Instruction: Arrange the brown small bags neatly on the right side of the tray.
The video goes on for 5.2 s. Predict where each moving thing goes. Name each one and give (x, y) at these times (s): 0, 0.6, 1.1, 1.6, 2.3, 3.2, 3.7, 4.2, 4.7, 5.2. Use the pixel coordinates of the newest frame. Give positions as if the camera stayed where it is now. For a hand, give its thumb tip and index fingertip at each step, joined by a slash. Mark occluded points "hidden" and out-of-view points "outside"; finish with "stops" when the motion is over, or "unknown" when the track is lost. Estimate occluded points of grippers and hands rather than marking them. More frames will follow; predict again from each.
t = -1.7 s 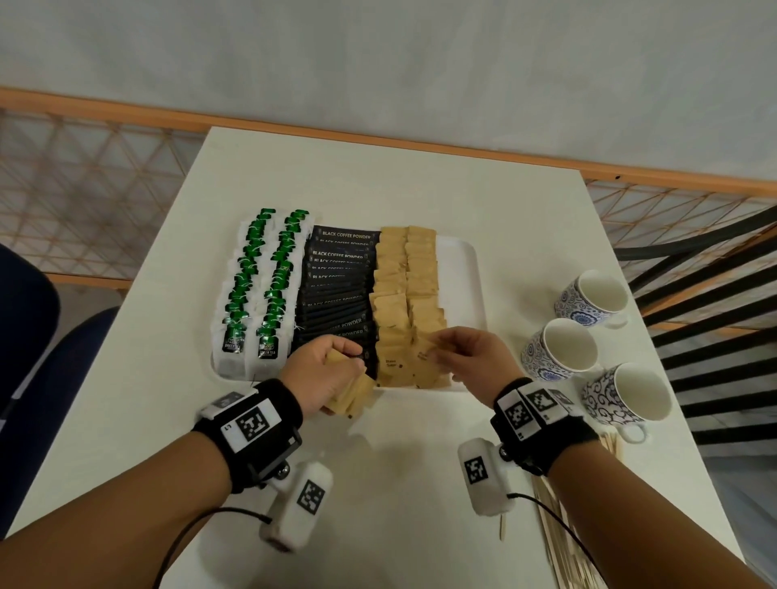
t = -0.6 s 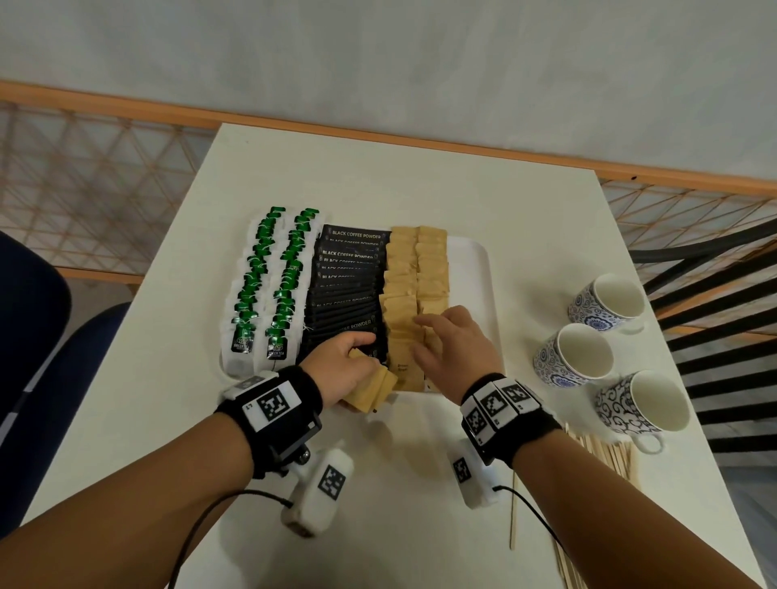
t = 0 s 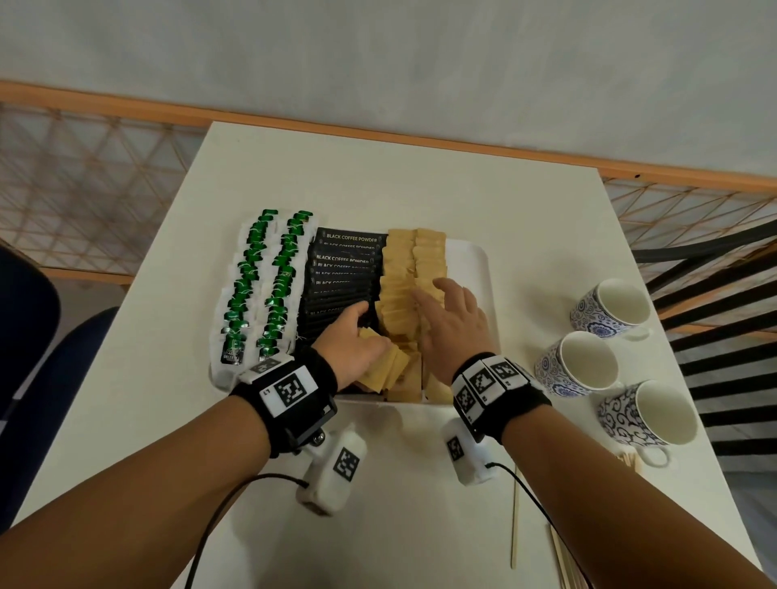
small stack of brown packets: (382, 364) (392, 360) (387, 352) (392, 342) (375, 350) (403, 396) (393, 359) (403, 357) (433, 366) (440, 379)
brown sugar packet: hidden hidden hidden hidden hidden (429, 368) (442, 377) (442, 376) hidden hidden
left hand: (389, 337)/(369, 302) (393, 333)/(394, 299) (395, 326)/(381, 291) (406, 318)/(410, 303) (375, 352)/(390, 323) (408, 377)/(411, 367) (389, 363)/(400, 341) (394, 351)/(390, 330) (426, 358)/(428, 339) (405, 332)/(417, 324)
right hand: (427, 327)/(415, 287) (425, 308)/(410, 262) (430, 296)/(404, 258) (455, 323)/(456, 280) (449, 335)/(442, 312) (433, 374)/(437, 357) (451, 372)/(444, 362) (450, 369)/(446, 359) (434, 371)/(436, 363) (445, 373)/(444, 358)

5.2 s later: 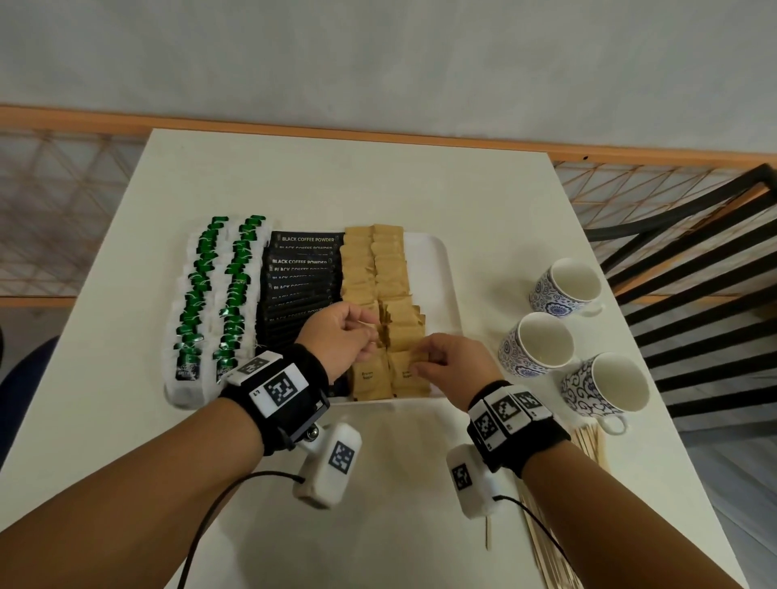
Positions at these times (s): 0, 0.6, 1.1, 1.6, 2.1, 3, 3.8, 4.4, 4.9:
left hand: (367, 329)/(377, 321) (377, 339)/(387, 327) (388, 352)/(394, 326) (390, 357)/(396, 327) (364, 317)/(346, 279) (363, 313)/(355, 272) (361, 399)/(357, 359) (357, 365)/(358, 323) (392, 365)/(416, 314)
right hand: (411, 366)/(409, 351) (425, 351)/(420, 335) (420, 357)/(429, 321) (396, 375)/(424, 303) (410, 333)/(418, 279) (409, 292)/(414, 249) (417, 370)/(429, 334) (408, 362)/(421, 316) (413, 371)/(433, 316)

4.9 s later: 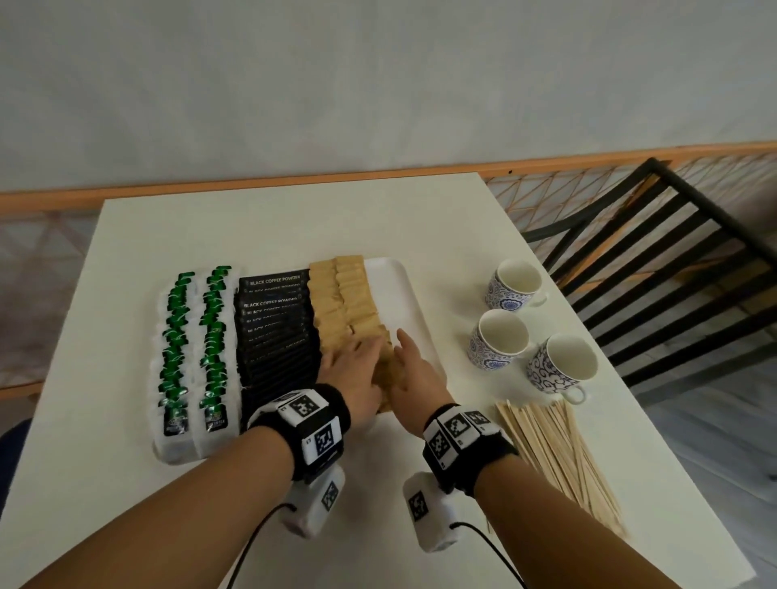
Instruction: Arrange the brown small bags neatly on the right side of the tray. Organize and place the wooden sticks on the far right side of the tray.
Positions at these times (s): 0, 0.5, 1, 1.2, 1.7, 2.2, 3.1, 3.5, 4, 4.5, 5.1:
pile of wooden sticks: (559, 459) (559, 459) (559, 459) (559, 459) (531, 453) (444, 484) (408, 510) (407, 477) (386, 493) (391, 500) (394, 511)
left hand: (373, 380)/(386, 329) (366, 357)/(372, 305) (380, 376)/(392, 334) (410, 436)/(430, 412) (459, 511)/(492, 479) (400, 519)/(417, 502) outside/(378, 439) (406, 527)/(379, 433) (388, 567)/(352, 434) (391, 573)/(353, 455) (393, 544)/(376, 475)
right hand: (392, 382)/(402, 328) (402, 380)/(402, 330) (412, 403)/(404, 353) (459, 474)/(455, 425) (493, 487)/(547, 417) (445, 550)/(431, 458) outside/(469, 453) (436, 575)/(441, 419) (423, 557)/(388, 431) (425, 579)/(392, 445) (416, 536)/(389, 463)

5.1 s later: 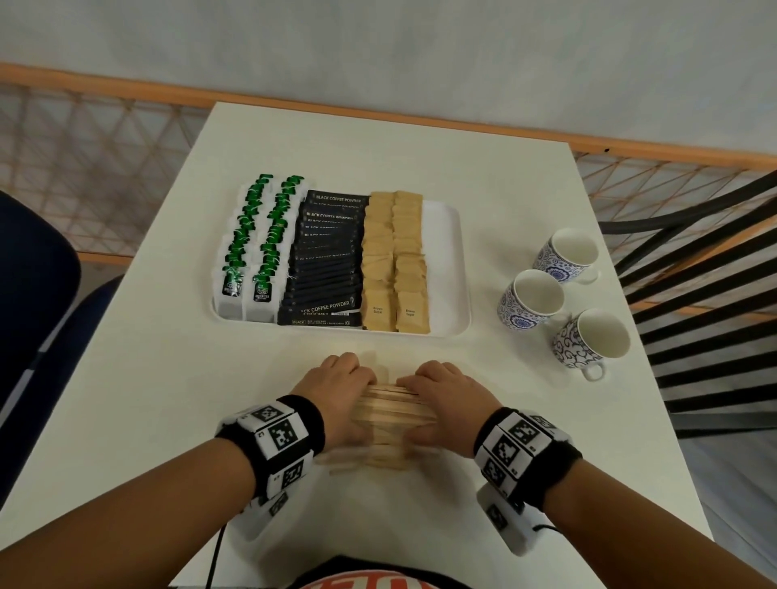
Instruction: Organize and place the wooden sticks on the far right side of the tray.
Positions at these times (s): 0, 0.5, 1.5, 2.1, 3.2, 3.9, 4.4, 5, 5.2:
pile of wooden sticks: (388, 419) (400, 435) stops
bundle of wooden sticks: hidden (392, 396) (396, 373) (368, 340) (356, 339) (413, 318) (420, 299) (434, 291) (435, 292)
left hand: (378, 433)/(380, 379) (385, 415)/(377, 384) (392, 384)/(382, 366) (373, 360)/(372, 362) (376, 342)/(374, 326) (345, 288)/(340, 253) (358, 314)/(351, 278) (364, 286)/(346, 245) (368, 288)/(352, 249)
right hand: (399, 435)/(395, 375) (399, 416)/(392, 378) (407, 392)/(396, 364) (360, 333)/(368, 323) (335, 292)/(318, 296) (421, 335)/(425, 332) (415, 319)/(420, 317) (424, 309)/(429, 309) (426, 309)/(430, 308)

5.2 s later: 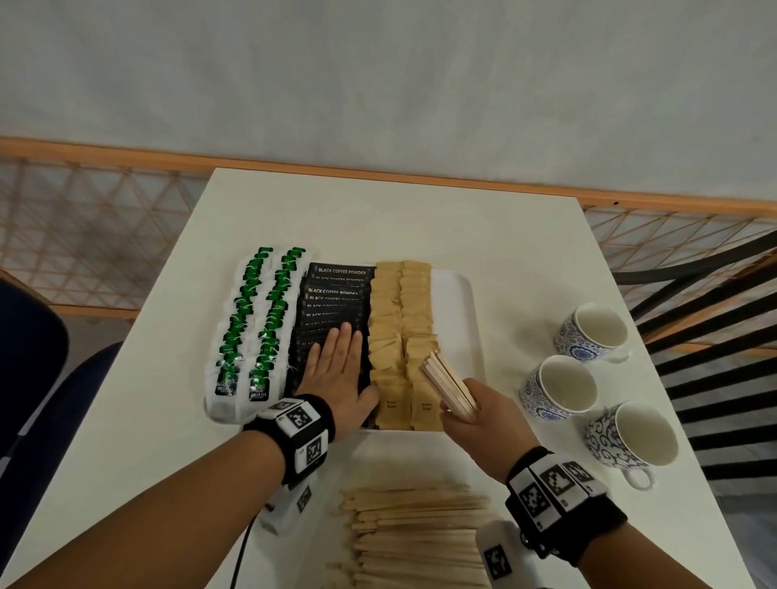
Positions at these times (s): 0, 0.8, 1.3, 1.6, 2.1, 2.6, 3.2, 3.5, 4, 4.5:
bundle of wooden sticks: (452, 389) (461, 381) (469, 366) (466, 350) (461, 326) (457, 304) (450, 301) (455, 311) stops
left hand: (376, 381)/(357, 330) (367, 351)/(355, 311) (419, 334)/(404, 283) (530, 387)/(518, 404) (536, 421)/(494, 423) (439, 293)/(442, 304) (436, 304)/(447, 285) (446, 305)/(451, 277) (457, 350)/(453, 284) (452, 344)/(450, 286)
right hand: (443, 409)/(448, 408) (450, 403)/(451, 398) (452, 392)/(455, 387) unknown

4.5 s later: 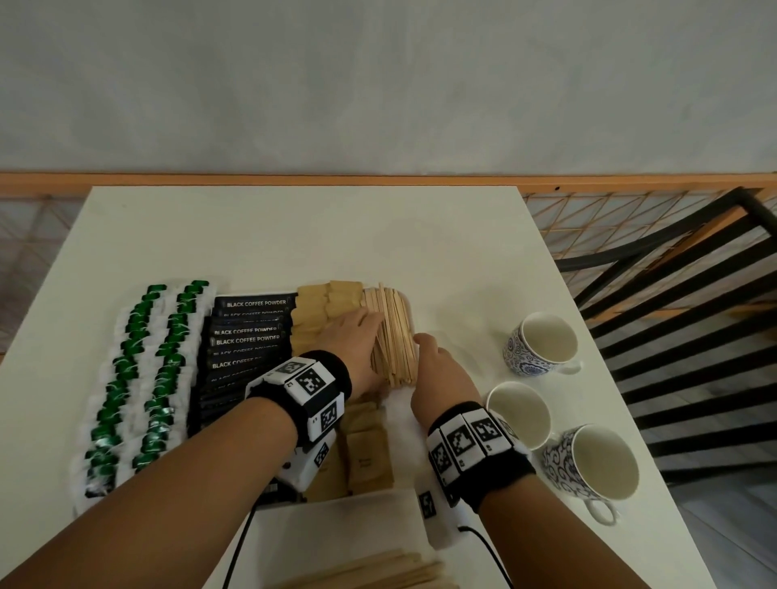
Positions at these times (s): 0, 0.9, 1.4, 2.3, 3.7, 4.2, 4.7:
pile of wooden sticks: (370, 573) (370, 573) outside (375, 535) (364, 532) stops
left hand: (391, 378)/(385, 308) (352, 536)/(359, 473) outside/(337, 570) outside/(343, 554) outside/(338, 559) outside/(340, 555) outside/(342, 551)
right hand: (427, 386)/(415, 337) (391, 537)/(380, 483) outside/(375, 576) outside/(477, 575) outside/(363, 555) outside/(362, 555) outside/(360, 561)

